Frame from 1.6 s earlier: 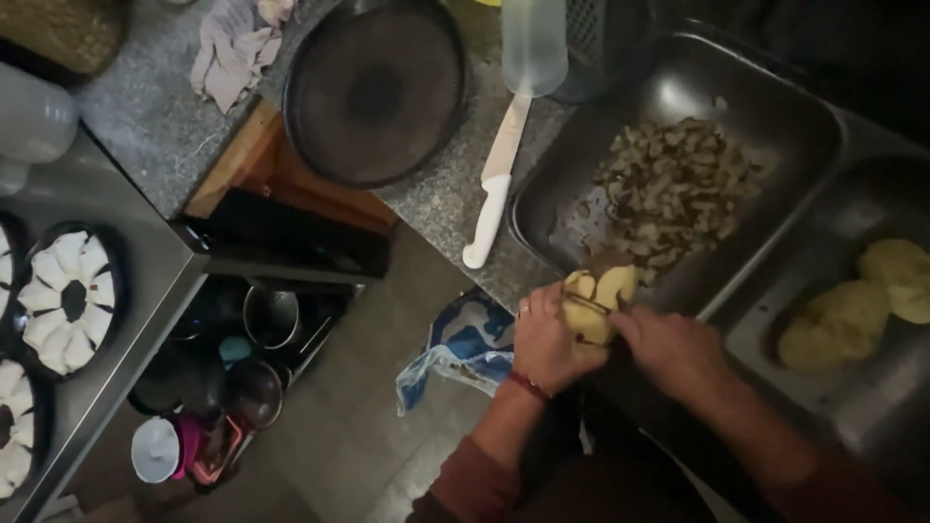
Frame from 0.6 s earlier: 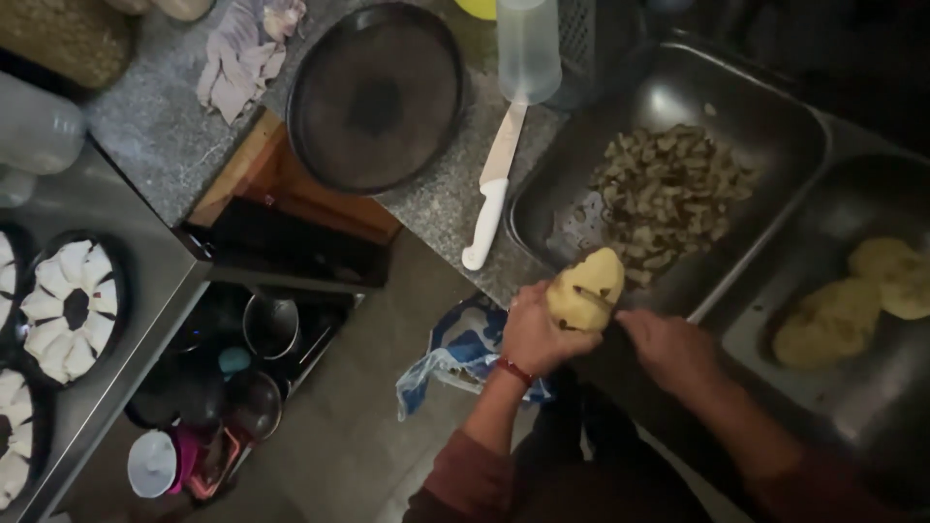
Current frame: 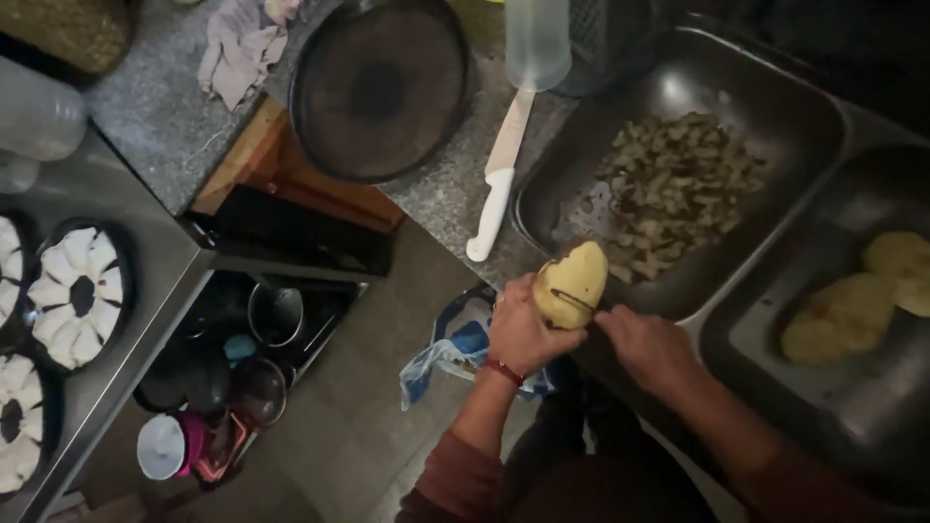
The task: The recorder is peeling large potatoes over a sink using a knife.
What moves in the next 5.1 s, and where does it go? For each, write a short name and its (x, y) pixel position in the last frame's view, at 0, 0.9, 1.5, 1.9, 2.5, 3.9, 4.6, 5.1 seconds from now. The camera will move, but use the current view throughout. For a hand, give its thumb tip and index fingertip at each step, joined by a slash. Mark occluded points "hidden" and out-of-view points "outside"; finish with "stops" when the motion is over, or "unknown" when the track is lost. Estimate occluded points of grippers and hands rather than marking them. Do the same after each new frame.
large knobbly potato: (571, 286) (588, 288) (586, 293) (582, 292) (588, 288) (598, 283) (602, 292) (577, 294)
red vegetable peeler: (596, 312) hidden hidden (621, 265) (608, 285) hidden hidden hidden
left hand: (581, 334)/(544, 273) (579, 340)/(559, 268) (572, 339)/(550, 272) (574, 338)/(547, 270) (578, 332)/(552, 267) (612, 325)/(569, 275) (607, 339)/(580, 282) (588, 332)/(554, 265)
right hand: (617, 337)/(603, 316) (662, 272)/(652, 255) (665, 256)/(658, 280) (636, 266)/(628, 277) (619, 294)/(632, 299) (657, 281)/(648, 270) (645, 298)/(632, 278) (645, 315)/(631, 290)

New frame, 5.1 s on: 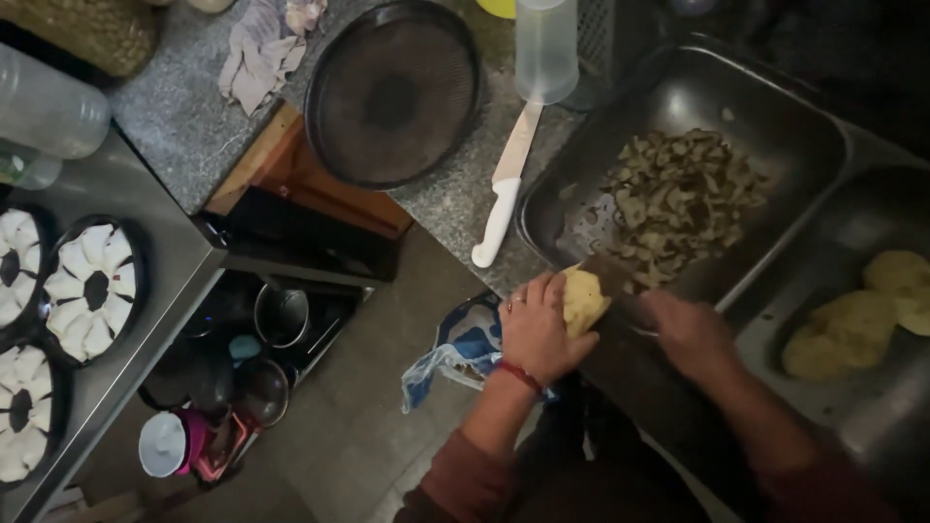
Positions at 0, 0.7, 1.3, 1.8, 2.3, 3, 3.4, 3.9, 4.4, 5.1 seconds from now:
large knobbly potato: (583, 301) (579, 285) (595, 304) (598, 302) (599, 307) (606, 292) (617, 308) (605, 298) (605, 299) (608, 321)
red vegetable peeler: hidden hidden hidden hidden hidden (722, 301) (701, 275) (679, 278) (674, 286) (667, 297)
left hand: (594, 339)/(561, 272) (589, 322)/(555, 266) (611, 355)/(564, 285) (607, 344)/(567, 282) (606, 353)/(564, 287) (608, 339)/(576, 252) (629, 350)/(587, 271) (603, 341)/(575, 265) (596, 341)/(577, 265) (621, 370)/(582, 279)
right hand: (652, 323)/(638, 298) (630, 296)/(623, 290) (688, 289)/(671, 270) (643, 319)/(627, 303) (679, 308)/(654, 287) (741, 282)/(733, 313) (717, 307)/(711, 292) (691, 305)/(686, 297) (701, 302)/(679, 280) (695, 296)/(686, 288)

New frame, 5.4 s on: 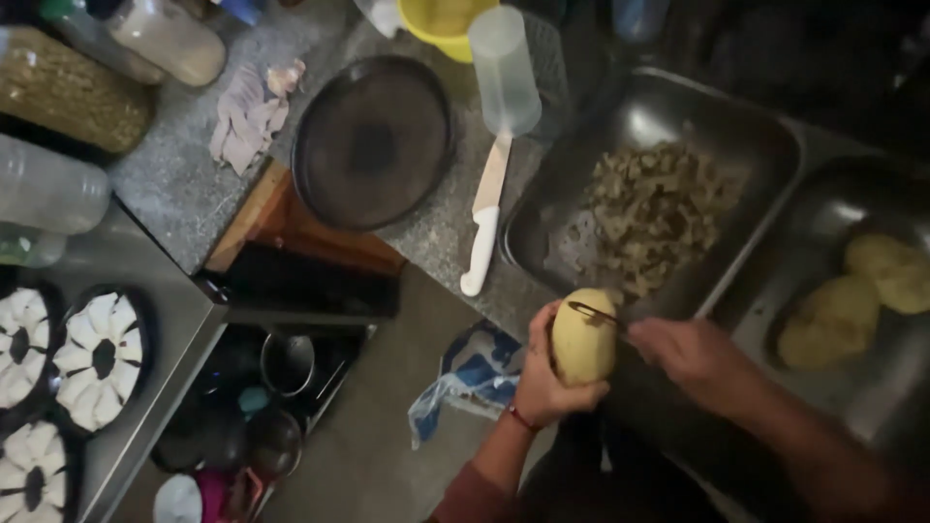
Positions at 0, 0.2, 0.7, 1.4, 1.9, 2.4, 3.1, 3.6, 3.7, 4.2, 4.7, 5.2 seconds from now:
large knobbly potato: (584, 337) (582, 328) (585, 330) (585, 328) (528, 295) (524, 304) (508, 296) (489, 297) (493, 284) (584, 279) (590, 296) (585, 305)
red vegetable peeler: (618, 321) (622, 311) (628, 309) (622, 344) (618, 367) (640, 375) stops
small dark-handled knife: hidden hidden hidden hidden hidden hidden hidden hidden hidden (698, 299) (664, 300) (630, 312)
left hand: (602, 388)/(559, 302) (601, 383)/(556, 301) (602, 380)/(559, 301) (602, 372)/(559, 299) (486, 292)/(527, 269) (489, 298)/(521, 279) (468, 306)/(502, 268) (451, 306)/(490, 269) (456, 294)/(499, 262) (543, 259)/(582, 249) (544, 276)/(586, 261) (542, 275)/(604, 264)
right hand: (655, 337)/(645, 332) (658, 319)/(648, 314) (657, 329)/(642, 312) (697, 300)/(674, 274) (608, 384)/(620, 363) (618, 349)/(632, 322) outside unknown

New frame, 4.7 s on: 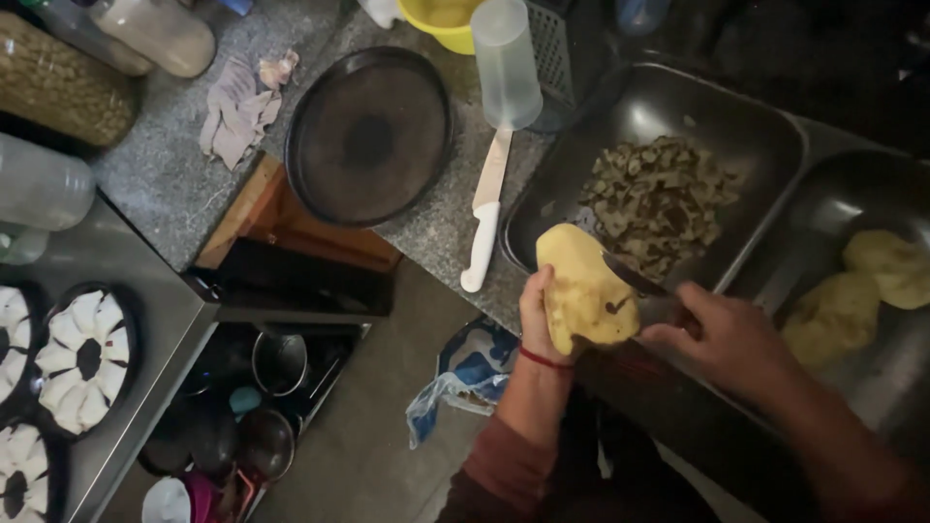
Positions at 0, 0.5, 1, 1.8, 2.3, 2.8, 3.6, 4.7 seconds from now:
large knobbly potato: (587, 289) (583, 297) (576, 292) (570, 287) (579, 289) (567, 282) (573, 289) (563, 269)
small dark-handled knife: (661, 292) (628, 304) (620, 292) (621, 308) (625, 299) (620, 302) (637, 278) (635, 278)
left hand: (542, 269)/(583, 254) (540, 268)/(603, 256) (538, 268)/(574, 258) (534, 265)/(571, 255) (547, 263)/(583, 258) (535, 259)/(567, 254) (525, 256)/(561, 249) (510, 253)/(540, 237)
right hand: (651, 329)/(676, 311) (616, 366)/(628, 295) (614, 350)/(630, 305) (623, 325)/(638, 348) (611, 348)/(639, 305) (624, 316)/(645, 352) (625, 320)/(646, 299) (633, 290)/(635, 303)

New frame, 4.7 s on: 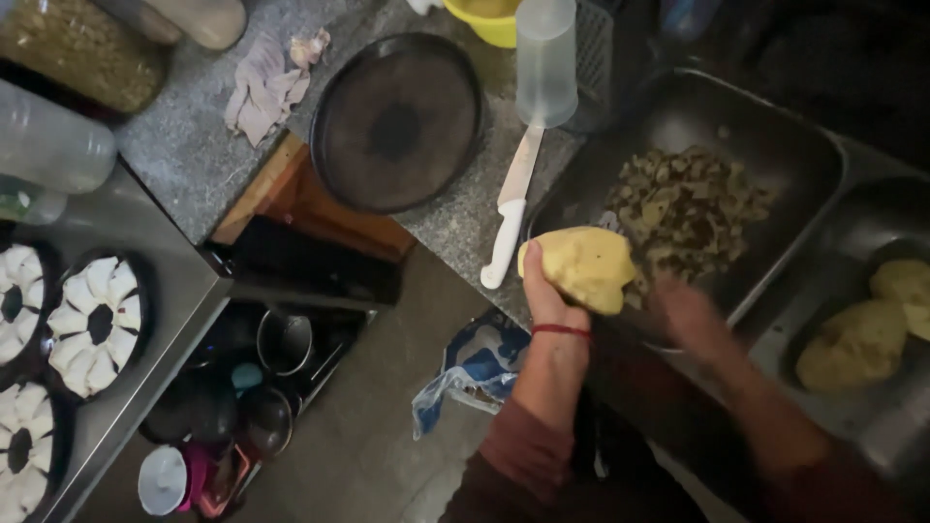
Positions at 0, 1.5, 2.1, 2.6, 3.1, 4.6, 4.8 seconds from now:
large knobbly potato: (581, 267) (593, 295) (589, 285) stops
small dark-handled knife: (652, 283) (611, 295) (599, 320) (637, 262) (604, 288) (614, 288) (603, 301)
left hand: (529, 246)/(561, 234) (572, 263)/(601, 260) (566, 258)/(593, 249) (552, 255)/(585, 246) (557, 258)/(594, 253) (558, 260)/(594, 254) (550, 260)/(584, 255)
right hand: (650, 295)/(650, 308) (603, 361)/(645, 304) (589, 340)/(639, 320) (622, 288)/(644, 280) (597, 303)/(629, 290) (595, 341)/(641, 285) (588, 338)/(628, 313)

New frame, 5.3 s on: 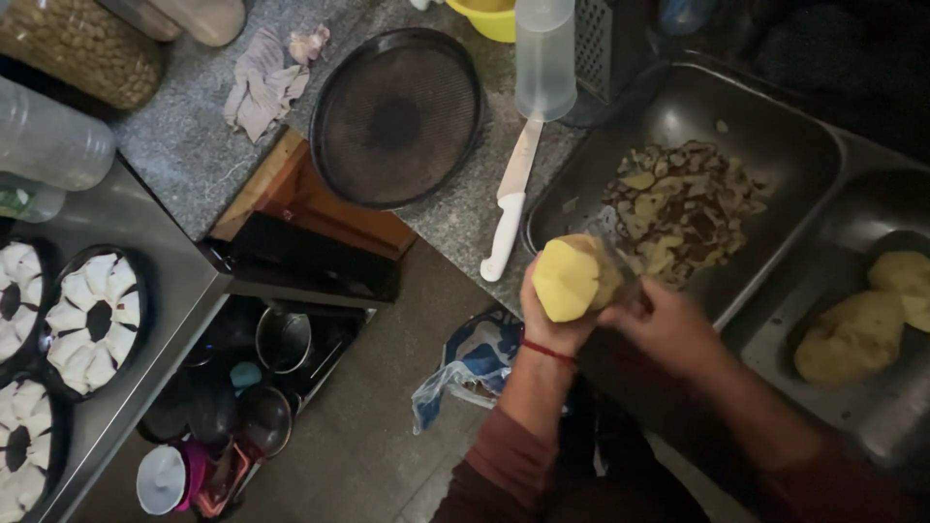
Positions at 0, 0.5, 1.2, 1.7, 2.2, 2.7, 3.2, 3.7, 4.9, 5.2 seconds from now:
large knobbly potato: (577, 278) (584, 279) (598, 273) (842, 383) (922, 381) stops
small dark-handled knife: (631, 282) (613, 287) (680, 276) outside outside outside outside hidden outside hidden
left hand: (539, 253)/(580, 240) (551, 264)/(589, 247) (577, 245)/(619, 238) (849, 342)/(868, 369) (795, 282)/(798, 286) (614, 246)/(635, 243) (851, 202)/(871, 200) outside outside outside
right hand: (599, 318)/(630, 297) (604, 305)/(634, 311) (669, 293)/(690, 309) outside outside outside outside outside outside outside

